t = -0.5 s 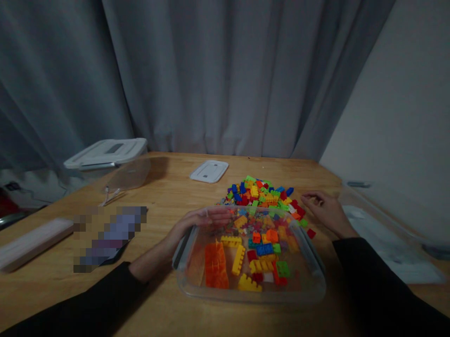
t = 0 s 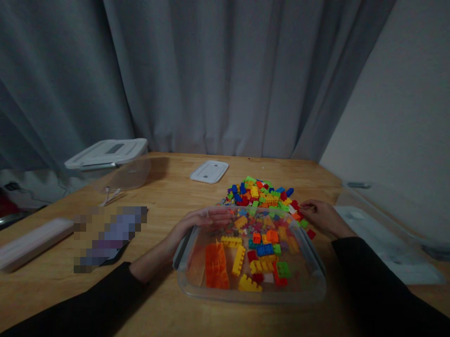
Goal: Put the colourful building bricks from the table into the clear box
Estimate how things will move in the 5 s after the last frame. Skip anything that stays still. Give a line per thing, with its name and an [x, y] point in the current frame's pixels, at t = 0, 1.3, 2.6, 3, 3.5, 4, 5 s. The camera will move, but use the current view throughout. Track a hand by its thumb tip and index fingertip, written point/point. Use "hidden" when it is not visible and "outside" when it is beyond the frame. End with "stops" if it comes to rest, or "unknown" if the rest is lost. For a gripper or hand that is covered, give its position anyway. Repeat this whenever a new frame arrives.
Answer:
long red brick: [297, 207] [299, 203] [279, 222] [279, 234] [276, 264] stops
right hand: [301, 209]/[300, 209] [299, 205]/[301, 202] [289, 221]/[287, 211] [287, 229]/[287, 221] [293, 225]/[291, 217] [309, 193]/[309, 190] [312, 236]/[305, 220]

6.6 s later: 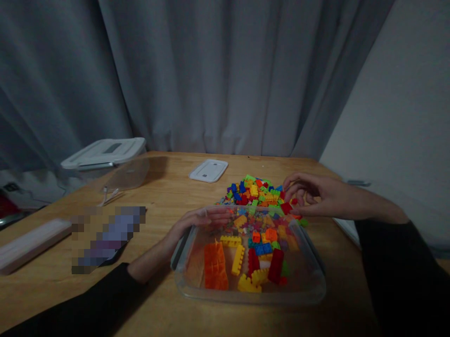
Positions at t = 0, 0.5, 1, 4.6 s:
small red brick: [286, 208] [256, 235] stops
right hand: [296, 210]/[288, 187] [260, 236]/[249, 231] [259, 234]/[247, 229] [292, 200]/[289, 198]

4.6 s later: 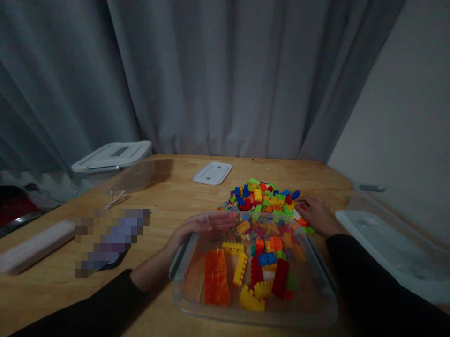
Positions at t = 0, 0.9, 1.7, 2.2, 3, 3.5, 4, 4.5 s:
small yellow brick: [295, 203] [287, 194] [267, 264] [266, 272] stops
right hand: [298, 206]/[295, 203] [292, 194]/[294, 188] [275, 261]/[266, 263] [276, 266]/[266, 270] [299, 194]/[299, 194] [307, 207]/[305, 206] stops

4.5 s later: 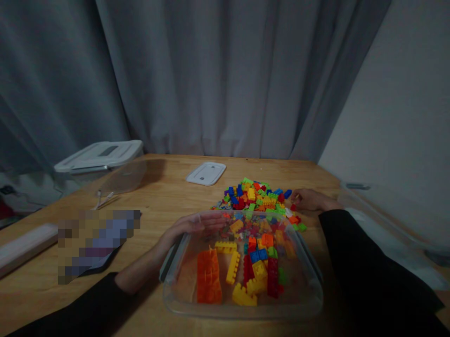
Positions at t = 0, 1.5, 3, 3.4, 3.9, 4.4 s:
small red brick: [294, 207] [262, 213] [238, 277] stops
right hand: [298, 207]/[295, 207] [269, 214]/[259, 201] [254, 224]/[249, 222] [284, 188]/[283, 189] [285, 196]/[285, 196] [284, 200]/[281, 199]

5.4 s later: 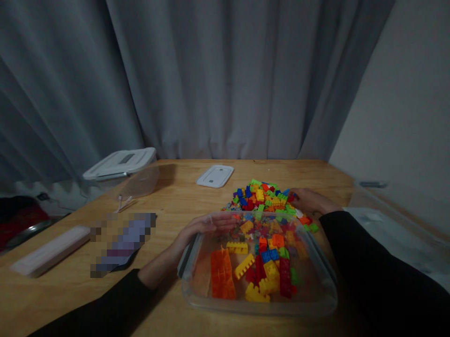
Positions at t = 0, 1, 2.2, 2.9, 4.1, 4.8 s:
small red brick: [290, 198] [292, 197] [266, 206] [244, 259] [232, 256] [232, 256]
right hand: [292, 202]/[289, 203] [296, 203]/[295, 206] [275, 215]/[272, 214] [257, 265]/[253, 268] [285, 184]/[284, 186] [290, 200]/[288, 199]

